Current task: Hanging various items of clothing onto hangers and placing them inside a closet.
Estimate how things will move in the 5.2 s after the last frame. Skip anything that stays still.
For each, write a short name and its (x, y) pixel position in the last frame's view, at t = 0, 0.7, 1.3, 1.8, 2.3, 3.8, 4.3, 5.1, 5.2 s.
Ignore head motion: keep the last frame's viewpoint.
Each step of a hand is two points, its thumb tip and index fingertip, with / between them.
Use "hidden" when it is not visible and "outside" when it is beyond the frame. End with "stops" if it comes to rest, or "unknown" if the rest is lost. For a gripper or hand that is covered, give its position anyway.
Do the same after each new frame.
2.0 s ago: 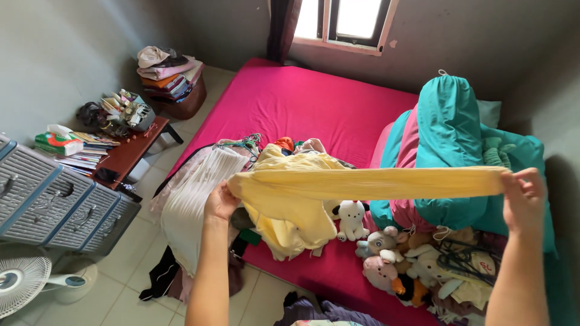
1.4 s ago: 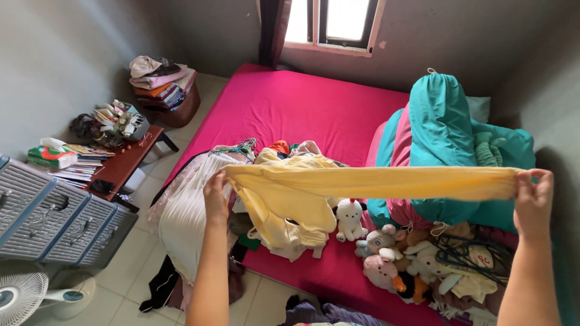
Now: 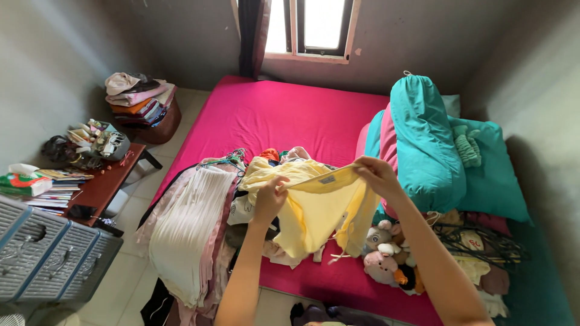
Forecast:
yellow long-sleeved cardigan: (322, 206) (306, 203) (328, 234) (362, 226) (411, 199) (432, 197) stops
yellow ribbed skirt: (276, 172) (276, 172) (276, 172) (276, 172) (276, 172) (276, 172) (272, 142) (305, 110) (319, 96)
left hand: (286, 189)/(287, 181) (259, 179)/(256, 171) (282, 185)/(288, 187) (347, 173)/(352, 171) (409, 185)/(403, 167) (272, 221)/(271, 219) (275, 227)/(275, 226) (315, 203)/(315, 201) (319, 204)/(316, 198)
right hand: (354, 170)/(351, 172) (381, 181)/(381, 178) (383, 202)/(379, 204) (419, 201)/(417, 194) (473, 157)/(470, 151) (292, 198)/(291, 188) (288, 192)/(287, 193) (335, 222)/(330, 223) (353, 199)/(349, 199)

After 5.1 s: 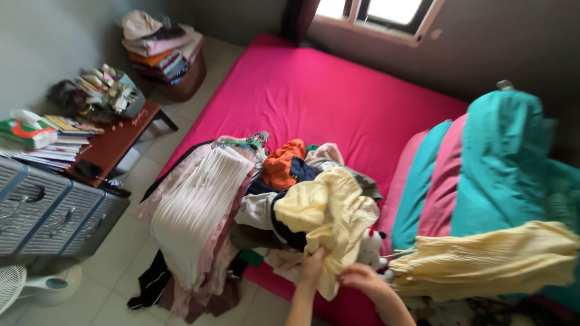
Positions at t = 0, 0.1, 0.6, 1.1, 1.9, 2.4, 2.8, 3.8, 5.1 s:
yellow ribbed skirt: (331, 217) (340, 228) outside outside outside outside outside (536, 293) outside
black plastic hanger: hidden hidden hidden hidden hidden hidden hidden (507, 314) outside
left hand: (324, 245)/(325, 239) (328, 255)/(326, 244) (406, 298)/(406, 261) (360, 262)/(360, 255) (356, 247)/(352, 231) (473, 299)/(465, 281) (494, 304)/(488, 287) (458, 292)/(455, 277) (432, 306)/(415, 292)
right hand: (343, 280)/(337, 276) (373, 254)/(368, 251) (569, 290)/(522, 245) (445, 261)/(444, 255) (459, 262)/(460, 265) outside outside outside outside

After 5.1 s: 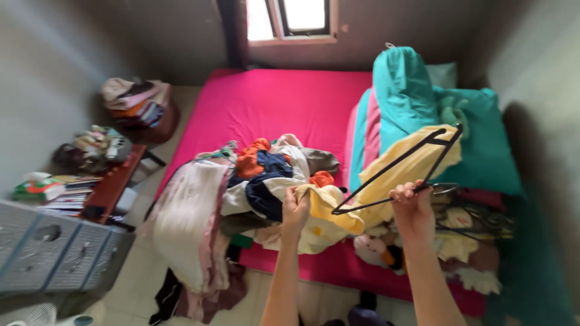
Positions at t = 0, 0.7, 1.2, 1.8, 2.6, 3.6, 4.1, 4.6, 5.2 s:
yellow long-sleeved cardigan: (408, 168) (408, 168) (408, 168) (408, 168) (408, 168) (408, 168) (397, 159) (374, 157) (248, 161)
yellow ribbed skirt: (322, 220) (272, 232) (267, 218) (238, 189) (271, 237) (375, 228) (384, 243) (370, 232) (336, 220)
black plastic hanger: (408, 177) (302, 176) (254, 142) (264, 72) (269, 179) (407, 229) (453, 246) (431, 225) (392, 173)
left hand: (308, 190)/(302, 188) (215, 186)/(217, 180) (219, 186)/(209, 170) (162, 225)/(157, 222) (232, 209)/(218, 188) (402, 172)/(400, 169) (409, 164)/(415, 162) (367, 131)/(367, 137) (195, 113)/(203, 106)
right hand: (432, 190)/(421, 182) (321, 175)/(321, 176) (256, 138)/(264, 135) (266, 65)/(283, 80) (270, 175)/(276, 176) (454, 230)/(450, 233) (461, 268)/(459, 268) (446, 246)/(441, 246) (409, 190)/(405, 193)

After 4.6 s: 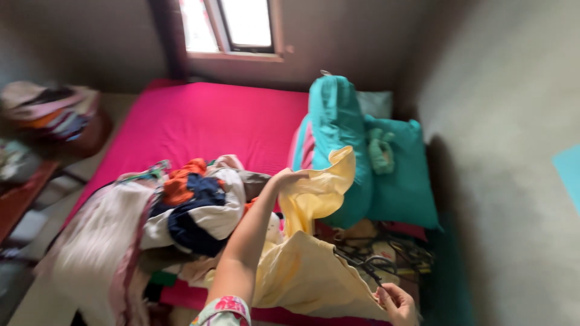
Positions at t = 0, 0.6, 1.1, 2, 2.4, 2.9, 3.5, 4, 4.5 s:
yellow long-sleeved cardigan: (313, 195) (147, 224) (58, 297) outside outside outside outside outside outside
yellow ribbed skirt: (308, 276) (263, 275) (228, 295) (177, 312) (191, 310) (176, 323) (153, 282) (149, 281) (143, 286)
black plastic hanger: (367, 267) (319, 223) (273, 226) (188, 232) (172, 232) (151, 230) (103, 237) (113, 262) (80, 270)
left hand: (305, 168)/(305, 174) (86, 163)/(97, 154) (24, 211)/(7, 205) (86, 232)/(93, 205) (112, 270)/(140, 242) (114, 263)/(117, 257) (74, 275)/(66, 264) (82, 301)/(68, 292) (27, 306)/(14, 311)
right hand: (380, 290)/(376, 289) (335, 242)/(332, 245) (297, 246)/(295, 246) (217, 248)/(218, 247) (203, 239)/(205, 239) (196, 263)/(201, 255) (230, 291)/(223, 277) (233, 264)/(232, 260) (278, 240)/(271, 239)

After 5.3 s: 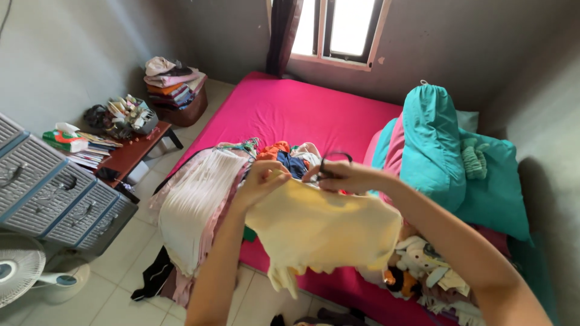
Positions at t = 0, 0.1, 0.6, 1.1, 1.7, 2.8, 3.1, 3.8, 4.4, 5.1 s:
yellow long-sleeved cardigan: (322, 228) (320, 232) (324, 220) (321, 216) (316, 223) (294, 217) (292, 211) (314, 189) (321, 189) (316, 196)
yellow ribbed skirt: (331, 200) (329, 199) (345, 182) (318, 263) (316, 187) hidden hidden (287, 199) (290, 199) (283, 208)
black plastic hanger: (322, 174) (326, 176) (357, 156) (357, 153) (306, 168) (301, 146) (288, 148) (279, 113) (270, 129) (276, 136)
left hand: (289, 177)/(286, 180) (289, 177)/(276, 184) (267, 191)/(266, 165) (234, 175)/(239, 163) (289, 177)/(286, 172) (298, 161)/(299, 154) (289, 161)/(290, 147) (273, 120)/(275, 113) (262, 137)/(263, 131) (268, 143)/(268, 138)
right hand: (322, 188)/(309, 177) (319, 184)/(310, 181) (346, 163)/(340, 165) (351, 162)/(347, 163) (373, 187)/(362, 196) (307, 213)/(306, 200) (283, 226)/(285, 199) (338, 145)/(348, 140) (372, 164)/(380, 149) (357, 180)/(366, 178)

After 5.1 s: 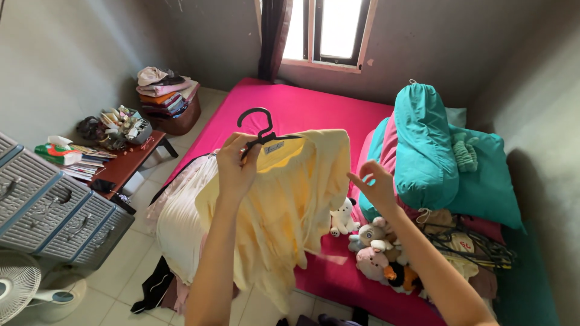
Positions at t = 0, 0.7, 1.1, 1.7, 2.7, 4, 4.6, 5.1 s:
yellow long-sleeved cardigan: (308, 195) (319, 200) (312, 201) (307, 198) (288, 205) (289, 202) (292, 218) (305, 225)
yellow ribbed skirt: (276, 208) (279, 215) (280, 216) (270, 222) (324, 215) (341, 216) (346, 220) (350, 221)
black plastic hanger: (266, 138) (258, 155) (272, 149) (259, 153) (337, 145) (334, 145) (354, 152) (342, 149)
left hand: (258, 144)/(258, 139) (250, 160)/(249, 155) (263, 158)/(263, 151) (250, 159)/(250, 153) (243, 180)/(243, 177) (329, 214)/(335, 205) (240, 179)/(242, 182) (324, 163)/(319, 156)
right hand: (349, 177)/(358, 174) (355, 150)/(362, 145) (335, 150)/(342, 151) (347, 165)/(354, 155) (365, 160)/(364, 157) (360, 160)/(361, 159) (379, 164)/(378, 159) (369, 158)/(368, 154)

